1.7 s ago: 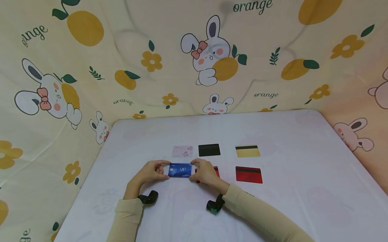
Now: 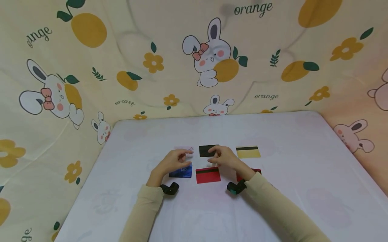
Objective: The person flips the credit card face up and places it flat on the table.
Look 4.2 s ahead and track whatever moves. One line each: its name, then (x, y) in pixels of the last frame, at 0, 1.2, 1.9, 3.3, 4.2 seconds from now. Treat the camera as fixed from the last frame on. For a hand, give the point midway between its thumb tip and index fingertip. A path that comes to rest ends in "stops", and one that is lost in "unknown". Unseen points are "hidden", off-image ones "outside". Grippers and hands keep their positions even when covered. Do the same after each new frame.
left hand: (196, 158) (204, 151) (204, 151) stops
right hand: (212, 157) (222, 149) (221, 149) (221, 150) (224, 148)

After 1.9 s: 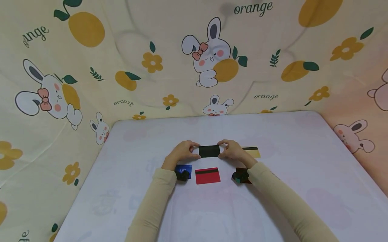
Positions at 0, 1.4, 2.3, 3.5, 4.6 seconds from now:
left hand: (204, 152) (204, 151) (207, 153) (210, 150) (217, 148)

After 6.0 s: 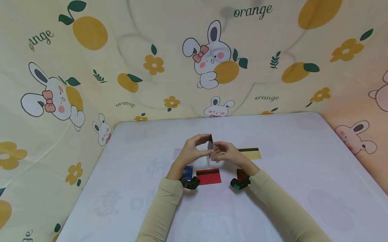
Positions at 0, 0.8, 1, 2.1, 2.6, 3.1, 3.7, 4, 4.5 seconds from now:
left hand: (215, 143) (216, 143) (216, 143) (214, 142) (212, 142) (211, 143) (209, 144) (208, 146) (208, 148)
right hand: (216, 151) (215, 153) (214, 153) (218, 152) (221, 151) (223, 150) (225, 149) (225, 149) (228, 149)

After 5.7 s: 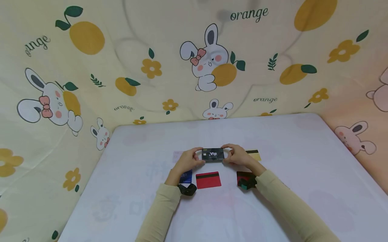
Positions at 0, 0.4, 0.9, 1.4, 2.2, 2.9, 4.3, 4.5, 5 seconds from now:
left hand: (207, 155) (207, 155) (206, 156) (206, 156) (206, 156) (206, 156) (207, 163) (208, 165) (207, 174)
right hand: (225, 154) (225, 155) (224, 155) (223, 155) (224, 155) (223, 155) (225, 165) (225, 168) (224, 174)

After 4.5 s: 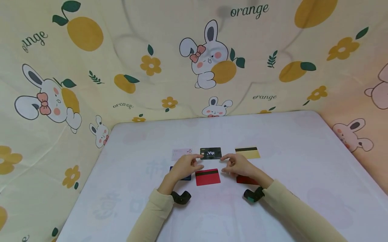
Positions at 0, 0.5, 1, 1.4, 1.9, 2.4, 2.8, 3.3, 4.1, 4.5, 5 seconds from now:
red card with magnetic stripe: (208, 177) (208, 177) (208, 177) (207, 177) (208, 176) (208, 176) (208, 175) (209, 172) (211, 170) stops
left hand: (208, 163) (207, 172) (204, 177) (204, 178) (204, 177) (204, 177) (204, 177) (205, 174) stops
right hand: (224, 165) (224, 171) (221, 174) (220, 174) (220, 176) (221, 176) (221, 176) (221, 173) (223, 170) (222, 168) (221, 167)

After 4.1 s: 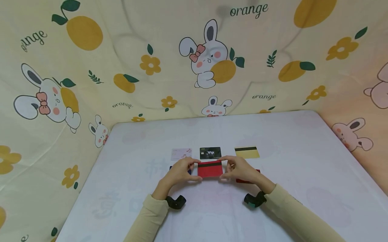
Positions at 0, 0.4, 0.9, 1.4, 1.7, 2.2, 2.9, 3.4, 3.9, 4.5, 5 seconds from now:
left hand: (205, 171) (206, 173) (207, 174) (208, 174) (209, 169) (212, 164) (215, 165) (213, 163) (212, 160) stops
right hand: (222, 169) (222, 168) (220, 166) (218, 165) (217, 165) (215, 166) (215, 166) (215, 166) (214, 168) stops

